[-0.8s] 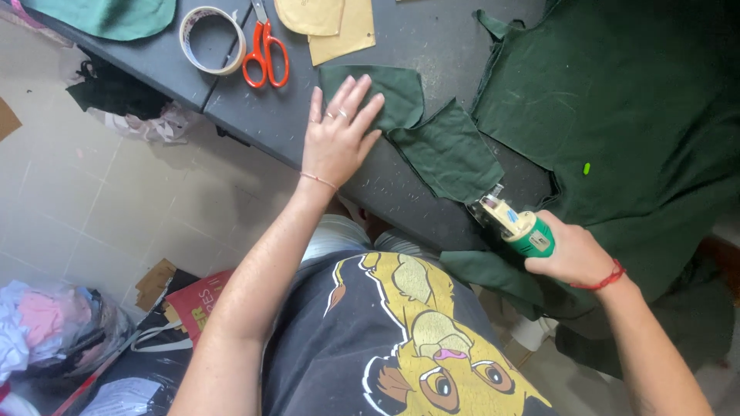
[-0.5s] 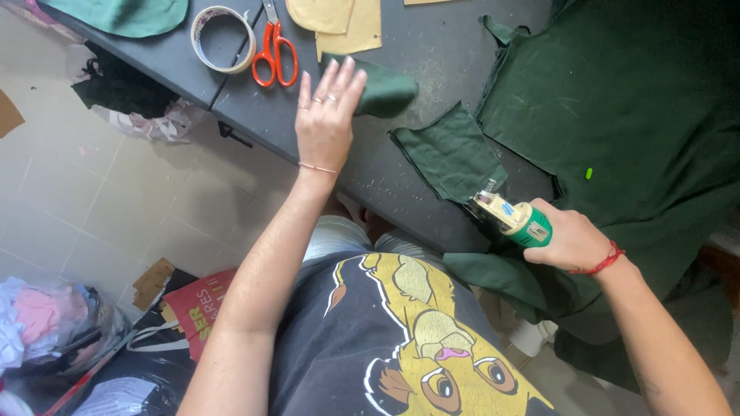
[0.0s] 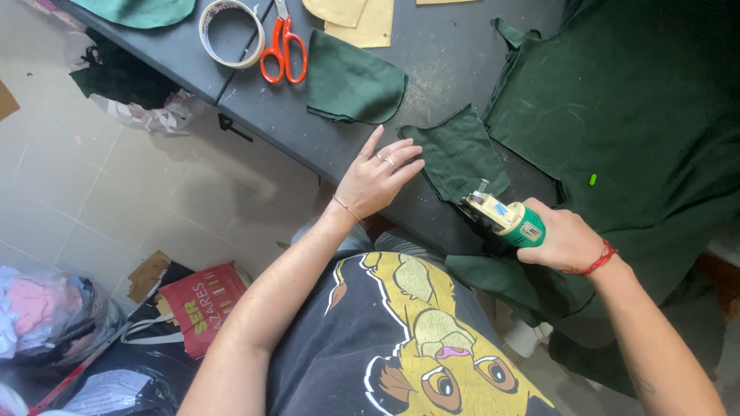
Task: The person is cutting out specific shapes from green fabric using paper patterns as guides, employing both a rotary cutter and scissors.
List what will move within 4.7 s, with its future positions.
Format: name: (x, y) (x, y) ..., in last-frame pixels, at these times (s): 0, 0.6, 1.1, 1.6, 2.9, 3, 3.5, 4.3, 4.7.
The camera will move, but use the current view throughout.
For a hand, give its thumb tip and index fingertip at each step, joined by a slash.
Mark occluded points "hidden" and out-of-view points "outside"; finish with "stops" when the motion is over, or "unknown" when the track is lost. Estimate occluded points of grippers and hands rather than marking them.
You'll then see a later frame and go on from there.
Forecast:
green electric rotary cutter: (515, 222) (491, 218) (476, 201) (461, 182) (397, 199) (397, 198) (423, 167) (414, 207) (462, 247)
narrow green fabric scrap: hidden hidden hidden hidden hidden hidden (405, 134) (258, 137) hidden
left hand: (408, 166)/(422, 164) (406, 169)/(419, 164) (405, 168)/(416, 165) (402, 165)/(413, 162) (400, 132)/(399, 131) (399, 131)/(398, 131) (394, 128)/(393, 128) (214, 145)/(221, 134) (155, 56)/(162, 48)
right hand: (518, 256)/(519, 219) (479, 250)/(494, 214) (459, 231)/(481, 198) (447, 213)/(469, 180) (373, 177)/(400, 200) (373, 175)/(401, 198) (403, 140)/(430, 163) (383, 209)/(412, 195) (432, 248)/(445, 240)

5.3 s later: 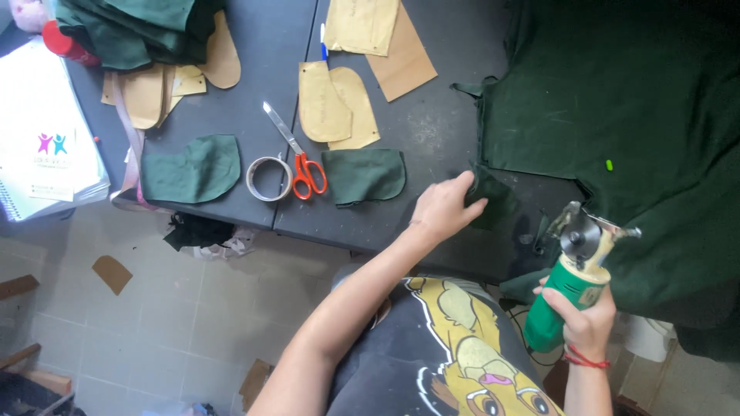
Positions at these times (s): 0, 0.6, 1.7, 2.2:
green electric rotary cutter: (572, 281) (572, 243) (581, 226) (560, 211)
dark green fabric pocket piece: (490, 196) (418, 188) (361, 173) (361, 173)
left hand: (480, 200)/(463, 191) (411, 187)/(409, 171) (531, 196)/(554, 164) (518, 172)/(532, 159)
right hand: (543, 290)/(562, 273) (542, 255)/(566, 238) (547, 220)/(570, 225) (537, 190)/(555, 211)

